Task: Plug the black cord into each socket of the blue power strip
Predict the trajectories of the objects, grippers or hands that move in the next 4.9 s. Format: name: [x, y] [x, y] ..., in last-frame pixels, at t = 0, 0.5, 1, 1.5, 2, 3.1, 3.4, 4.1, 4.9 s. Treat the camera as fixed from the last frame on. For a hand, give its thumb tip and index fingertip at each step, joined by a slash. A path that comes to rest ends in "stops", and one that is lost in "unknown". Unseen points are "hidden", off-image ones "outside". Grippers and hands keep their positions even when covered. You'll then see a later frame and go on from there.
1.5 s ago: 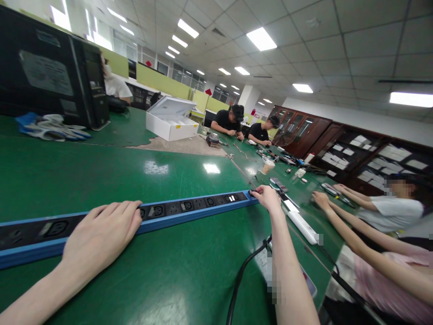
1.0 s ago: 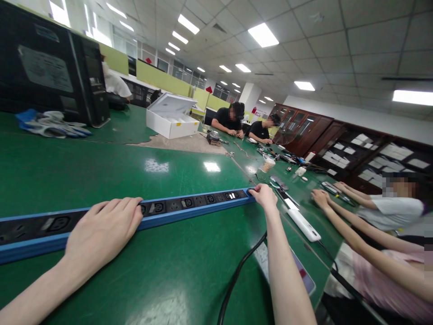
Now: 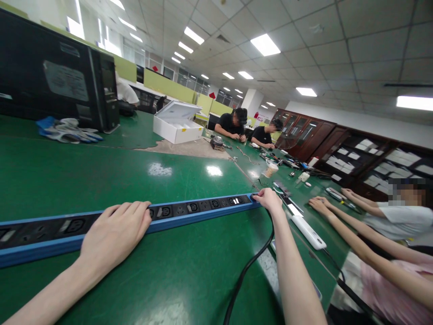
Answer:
black power cord with plug: [256, 257] [257, 257] [255, 248] [238, 246] [235, 248] [244, 225] [207, 198] [200, 209] [199, 207]
left hand: [147, 220]/[151, 208] [146, 221]/[150, 209] [144, 223]/[149, 212] [141, 224]/[148, 214] [139, 224]/[147, 214] unknown
right hand: [254, 197]/[260, 198] [254, 197]/[260, 199] [270, 189]/[271, 192] [273, 189]/[270, 187] [265, 193]/[262, 192] [269, 183]/[271, 185] [268, 189]/[269, 191] [263, 190]/[265, 192] [262, 192]/[263, 193]

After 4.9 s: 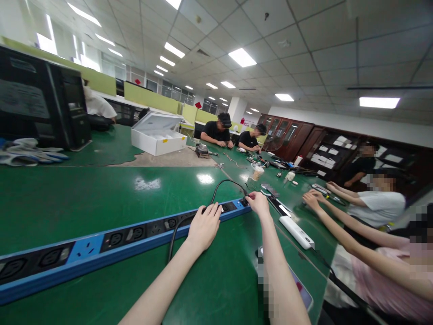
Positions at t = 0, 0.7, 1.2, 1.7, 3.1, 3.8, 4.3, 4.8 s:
left hand: [220, 220]/[224, 208] [214, 220]/[221, 208] stops

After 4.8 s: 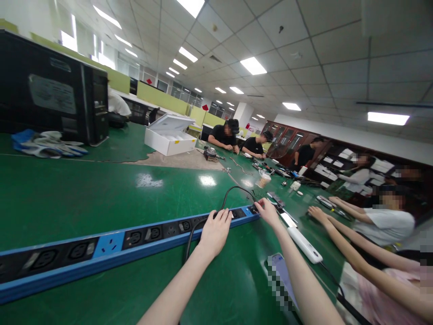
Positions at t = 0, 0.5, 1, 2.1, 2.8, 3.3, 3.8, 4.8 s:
black power cord with plug: [196, 225] [238, 201] [227, 240] [225, 241] stops
left hand: [223, 226]/[233, 213] [229, 228]/[242, 217] [223, 229]/[227, 211] stops
right hand: [257, 204]/[258, 205] [270, 202]/[270, 202] [265, 202]/[266, 202] [259, 203]/[262, 204] stops

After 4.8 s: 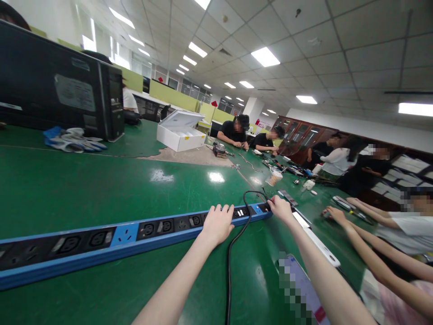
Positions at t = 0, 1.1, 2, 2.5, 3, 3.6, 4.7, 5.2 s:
black power cord with plug: [234, 240] [232, 243] [153, 275] hidden outside hidden hidden hidden
left hand: [233, 225]/[235, 206] [232, 225]/[235, 204] outside/[55, 304] outside outside outside outside outside
right hand: [270, 201]/[273, 202] [277, 211]/[277, 206] [149, 199]/[159, 193] unknown

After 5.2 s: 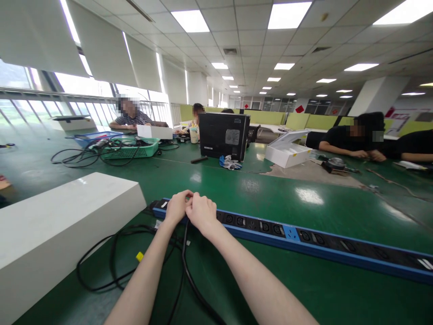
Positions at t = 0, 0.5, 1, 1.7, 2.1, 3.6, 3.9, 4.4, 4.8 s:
black power cord with plug: [185, 266] [184, 264] [181, 258] [183, 267] [214, 243] [244, 255] [229, 259] [185, 262] [205, 234]
left hand: [193, 198]/[194, 198] [193, 199]/[194, 197] [193, 199]/[195, 197] [192, 198]/[194, 198] [191, 198]/[193, 197] [203, 197]/[205, 196] [226, 216]/[229, 201] [217, 211]/[227, 195] [210, 180]/[213, 188]
right hand: [194, 205]/[196, 199] [193, 205]/[195, 199] [195, 205]/[196, 198] [192, 203]/[195, 202] [209, 175]/[210, 176] [215, 202]/[213, 199] [225, 197]/[224, 198] [220, 208]/[219, 199] [236, 176]/[247, 174]

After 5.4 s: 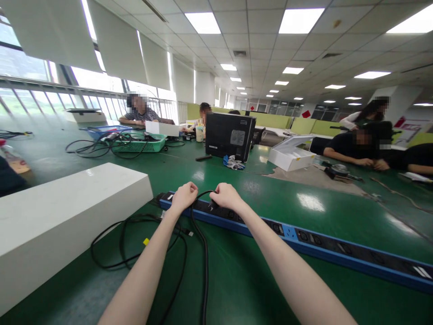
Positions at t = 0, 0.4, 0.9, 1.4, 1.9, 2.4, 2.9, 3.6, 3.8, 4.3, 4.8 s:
black power cord with plug: [204, 240] [208, 240] [208, 242] [209, 244] [210, 243] [210, 245] [210, 243] [209, 242] [209, 241] [210, 240] [216, 243]
left hand: [197, 191]/[198, 191] [205, 197]/[206, 194] [204, 196]/[207, 192] [208, 195]/[209, 190] [212, 203]/[214, 195] [209, 204]/[212, 195] [202, 192]/[202, 193] [200, 191]/[202, 193] [200, 191]/[201, 193] [200, 190]/[201, 193] [207, 190]/[204, 198]
right hand: [213, 195]/[216, 198] [213, 194]/[216, 192] [208, 199]/[212, 200] [208, 199]/[213, 200] [210, 196]/[213, 202] [207, 195]/[212, 200] [207, 197]/[213, 202] [206, 197]/[215, 202] [207, 196]/[215, 201] [211, 188]/[218, 195] [222, 194]/[228, 200]

